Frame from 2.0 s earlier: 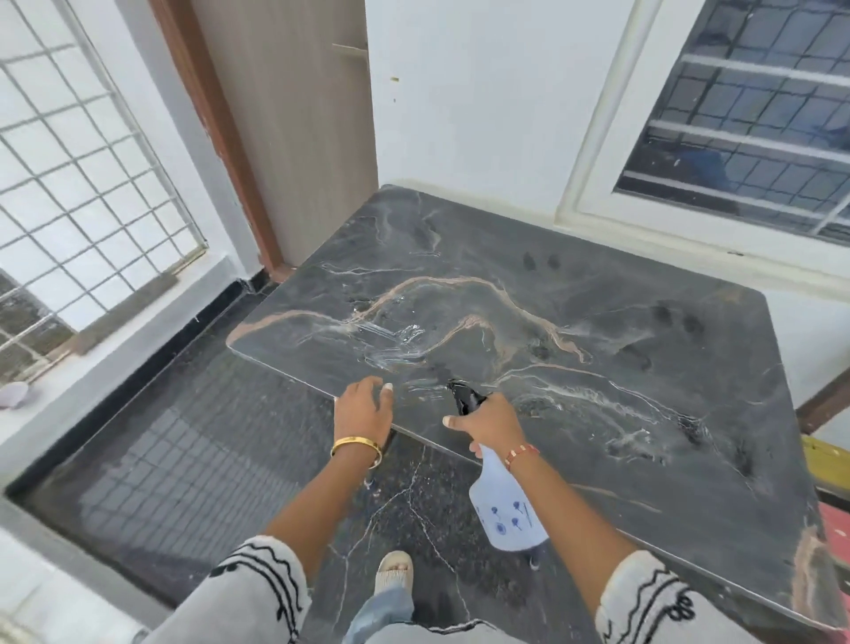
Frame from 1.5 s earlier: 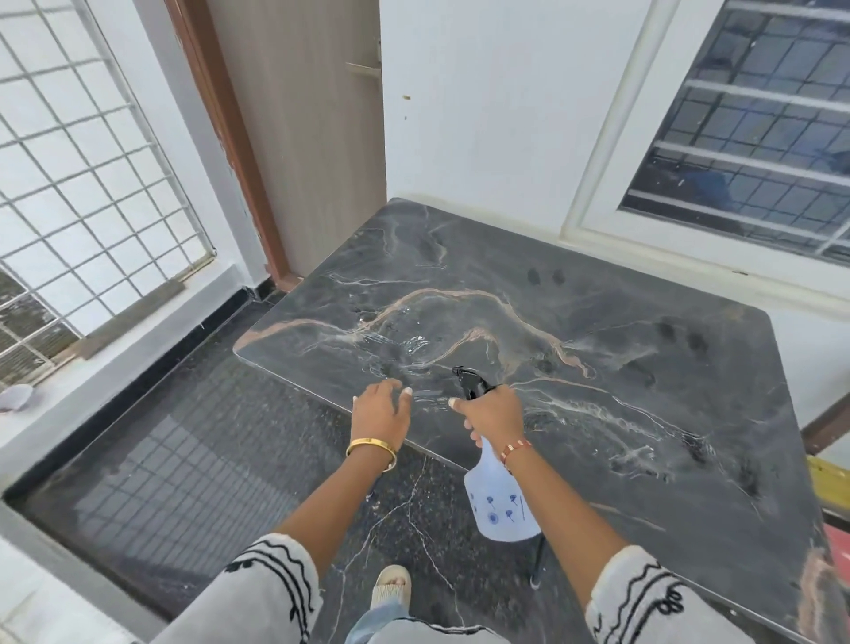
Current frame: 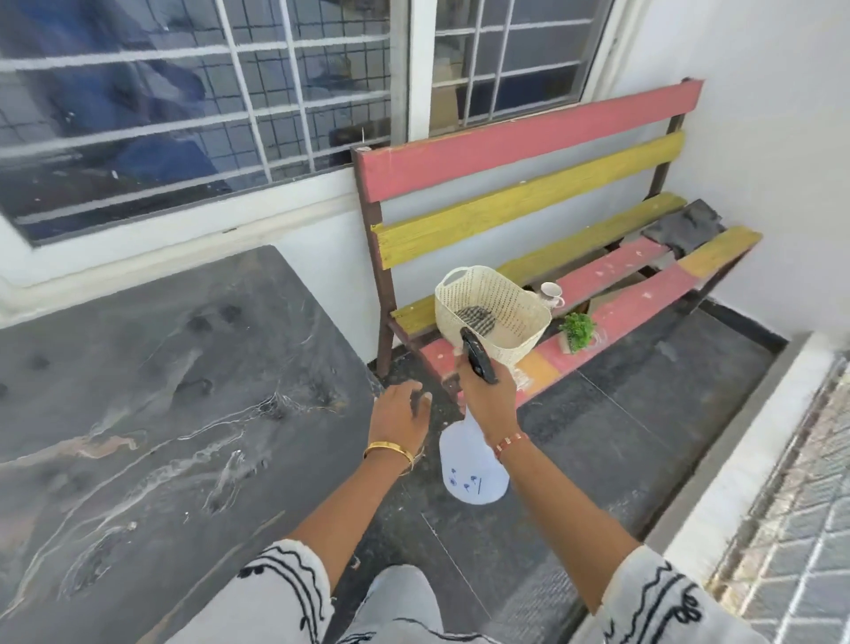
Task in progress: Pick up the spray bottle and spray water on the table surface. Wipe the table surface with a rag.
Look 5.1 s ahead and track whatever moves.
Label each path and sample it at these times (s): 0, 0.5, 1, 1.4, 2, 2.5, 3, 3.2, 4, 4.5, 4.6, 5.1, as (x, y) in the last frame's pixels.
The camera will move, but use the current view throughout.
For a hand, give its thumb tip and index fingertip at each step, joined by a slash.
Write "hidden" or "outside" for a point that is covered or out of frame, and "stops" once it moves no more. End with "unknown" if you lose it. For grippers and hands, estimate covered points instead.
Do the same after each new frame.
white spray bottle with black nozzle: (474, 446) (528, 353) (529, 301) (509, 311) (504, 334) stops
black and white checkered rag: (475, 319) (475, 319) (475, 319) (475, 319) (475, 319) (475, 319) (469, 316) (466, 321) (467, 264) (413, 296) (396, 319) (338, 389)
left hand: (426, 394)/(420, 386) (493, 321)/(488, 319) (500, 292)/(495, 288) (485, 295)/(479, 294) (482, 304)/(477, 302) (481, 301)/(475, 302) (474, 312)/(469, 314) (473, 312)/(468, 316) (458, 288)/(469, 281) (409, 295)/(415, 304) (391, 313)/(392, 321) (342, 379)/(334, 383)
right hand: (456, 349)/(458, 374) (527, 294)/(542, 309) (529, 257)/(546, 263) (508, 281)/(515, 282) (512, 315)/(510, 317) (509, 295)/(510, 304) (487, 314)/(481, 310) (475, 319)/(478, 323) (475, 249)/(474, 248) (436, 286)/(447, 283) (420, 293)/(436, 299) (351, 370)/(360, 375)

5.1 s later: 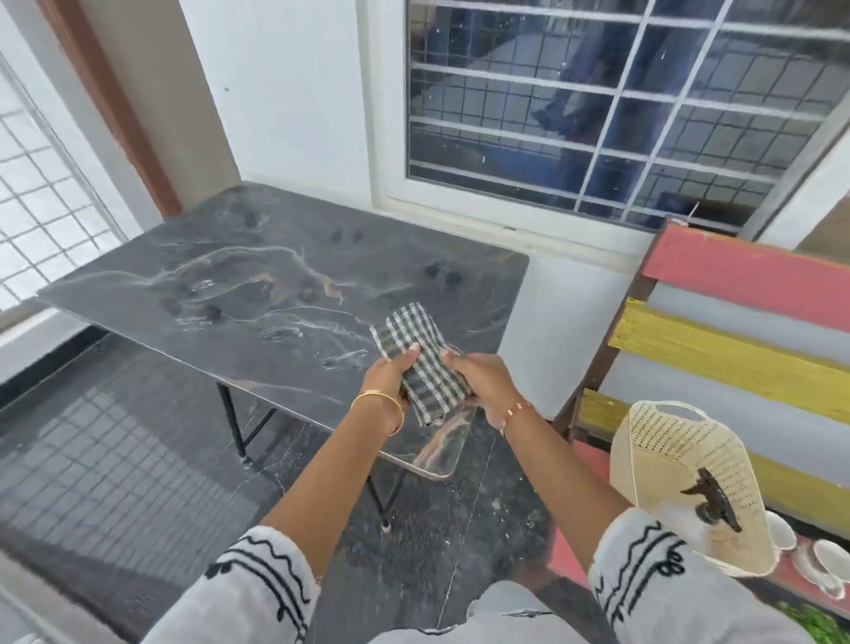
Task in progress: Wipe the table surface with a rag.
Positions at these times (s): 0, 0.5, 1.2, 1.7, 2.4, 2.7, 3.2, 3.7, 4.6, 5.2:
black and white checkered rag: (424, 363) (440, 329) (441, 326) (443, 326) (460, 266) (431, 288) (456, 313) (503, 271) (397, 229) (436, 259)
left hand: (423, 352)/(422, 354) (428, 317)/(428, 322) (413, 299)/(419, 296) (414, 277)/(425, 273) (412, 250)/(417, 247) (414, 250)/(419, 246) (449, 261)/(456, 257) (464, 246)/(472, 242) (377, 198)/(388, 201) (388, 226)/(398, 230)
right hand: (434, 354)/(443, 366) (455, 308)/(458, 306) (431, 314)/(450, 303) (428, 307)/(460, 315) (442, 254)/(471, 246) (407, 280)/(429, 272) (443, 295)/(473, 303) (492, 256)/(522, 255) (386, 218)/(401, 210) (416, 252)/(437, 243)

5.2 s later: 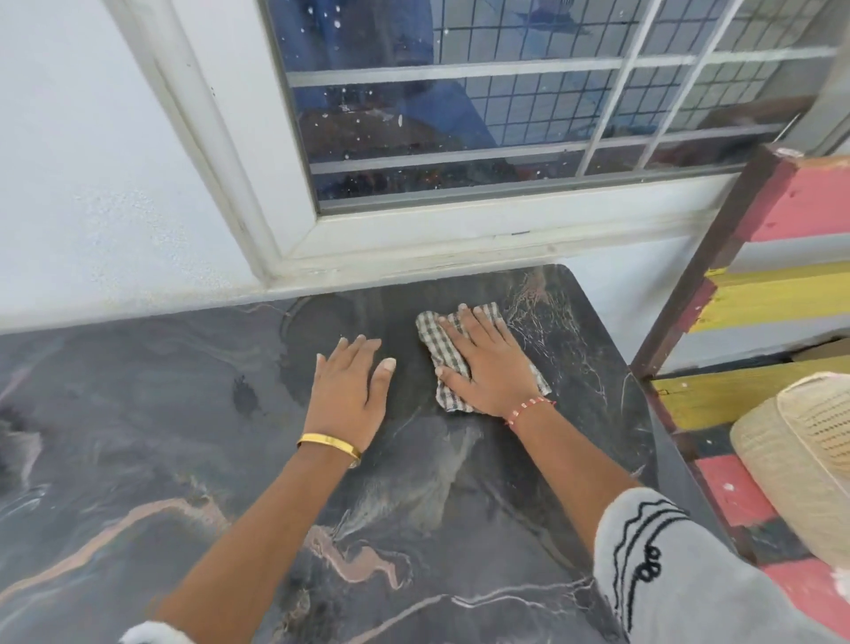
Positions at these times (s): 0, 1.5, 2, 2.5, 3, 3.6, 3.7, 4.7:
black and white checkered rag: (478, 359) (392, 501) (395, 507) (317, 442) (310, 453) (295, 330) (295, 329) (168, 407)
left hand: (385, 360)/(379, 337) (262, 548)/(263, 491) (219, 563)/(226, 499) (171, 458)/(193, 418) (221, 437)/(241, 400) (163, 354)/(175, 329) (134, 354)/(149, 328) (80, 405)/(92, 381)
right hand: (442, 366)/(444, 316) (358, 498)/(394, 438) (347, 497)/(384, 439) (263, 430)/(318, 388) (260, 434)/(325, 393) (259, 311)/(311, 281) (259, 311)/(309, 282) (115, 429)/(137, 366)

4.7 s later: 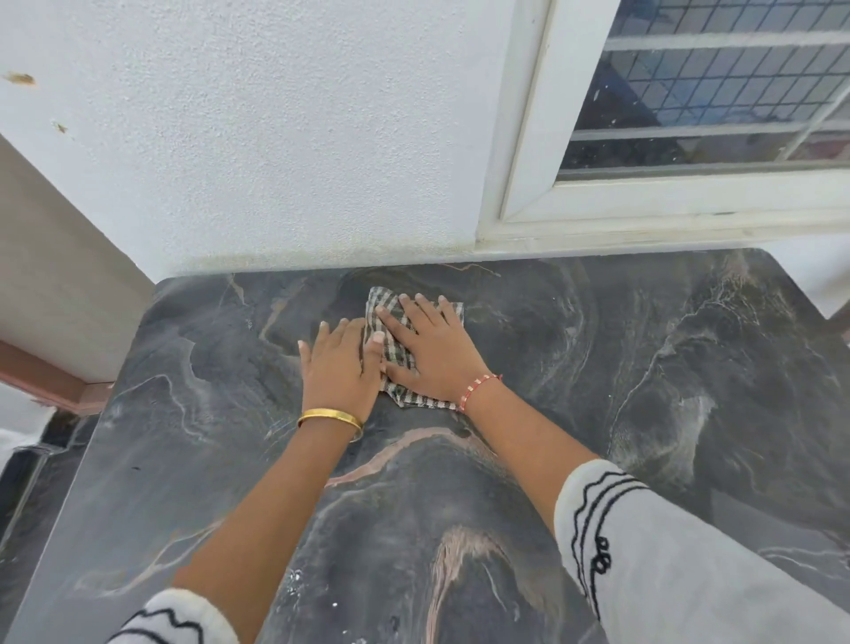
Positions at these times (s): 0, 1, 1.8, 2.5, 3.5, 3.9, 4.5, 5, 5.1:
black and white checkered rag: (416, 348) (371, 420) (341, 300) (211, 308) (140, 416) (156, 329) (171, 336) (270, 396) (313, 405)
left hand: (371, 335)/(359, 317) (301, 353)/(319, 327) (157, 328)/(187, 304) (53, 324)/(101, 308) (53, 351)/(97, 333) (46, 351)/(103, 332) (63, 342)/(107, 324) (157, 404)/(200, 369) (188, 423)/(227, 381)
right hand: (383, 361)/(383, 309) (330, 402)/(385, 378) (311, 281)/(357, 253) (173, 291)/(223, 257) (77, 419)/(120, 368) (117, 323)/(150, 277) (131, 330)/(146, 297) (229, 394)/(258, 352) (278, 401)/(303, 356)

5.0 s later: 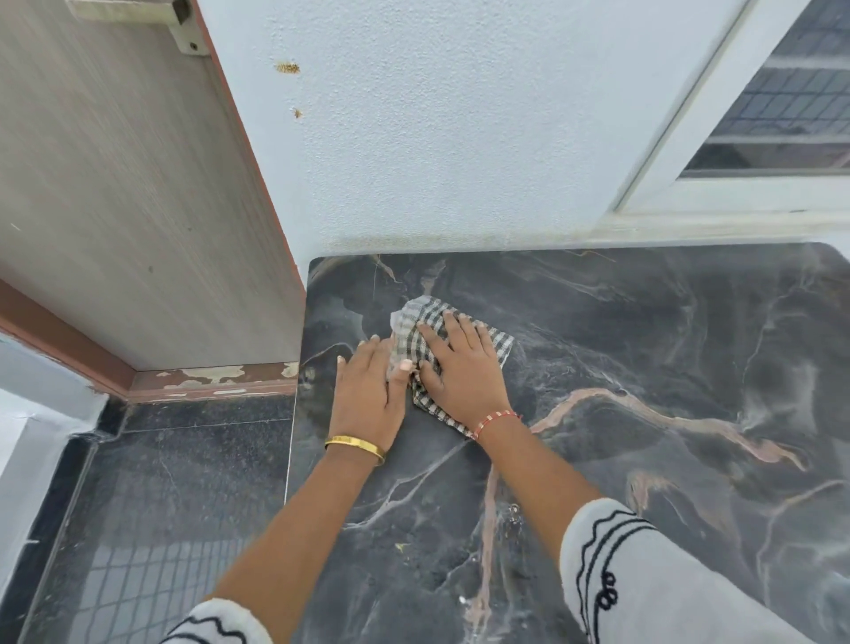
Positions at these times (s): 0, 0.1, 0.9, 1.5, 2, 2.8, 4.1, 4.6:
black and white checkered rag: (450, 363) (490, 370) (454, 441) (330, 499) outside outside outside outside
left hand: (402, 360)/(393, 337) (434, 376)/(418, 348) (302, 467)/(303, 414) (244, 495)/(262, 444) (224, 585)/(250, 512) (285, 610)/(295, 550) outside/(395, 630) outside/(425, 598)
right hand: (425, 359)/(426, 325) (469, 365)/(468, 329) (423, 432)/(454, 402) (277, 512)/(298, 452) outside (431, 571)/(434, 542) outside outside/(411, 636)

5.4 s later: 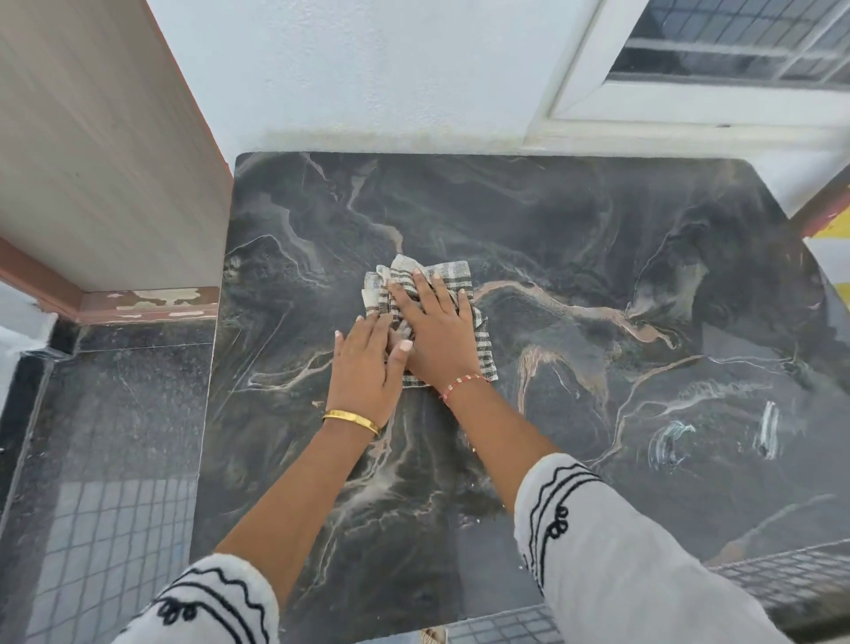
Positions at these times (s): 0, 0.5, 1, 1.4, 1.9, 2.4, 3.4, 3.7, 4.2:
black and white checkered rag: (429, 323) (568, 329) (633, 397) (615, 427) (424, 428) (499, 506) (510, 563) (384, 544) (344, 634)
left hand: (402, 337)/(388, 312) (499, 353)/(482, 324) (514, 415)/(479, 366) (451, 447)/(418, 397) (365, 421)/(351, 378) (441, 485)/(416, 435) (409, 557)/(383, 474) (269, 565)/(257, 493) (246, 614)/(241, 531)
right hand: (392, 329)/(394, 279) (535, 320)/(553, 283) (601, 384)/(625, 344) (575, 405)/(606, 374) (371, 435)/(387, 390) (454, 537)/(442, 476) (421, 560)/(489, 509) (304, 568)/(349, 483) outside

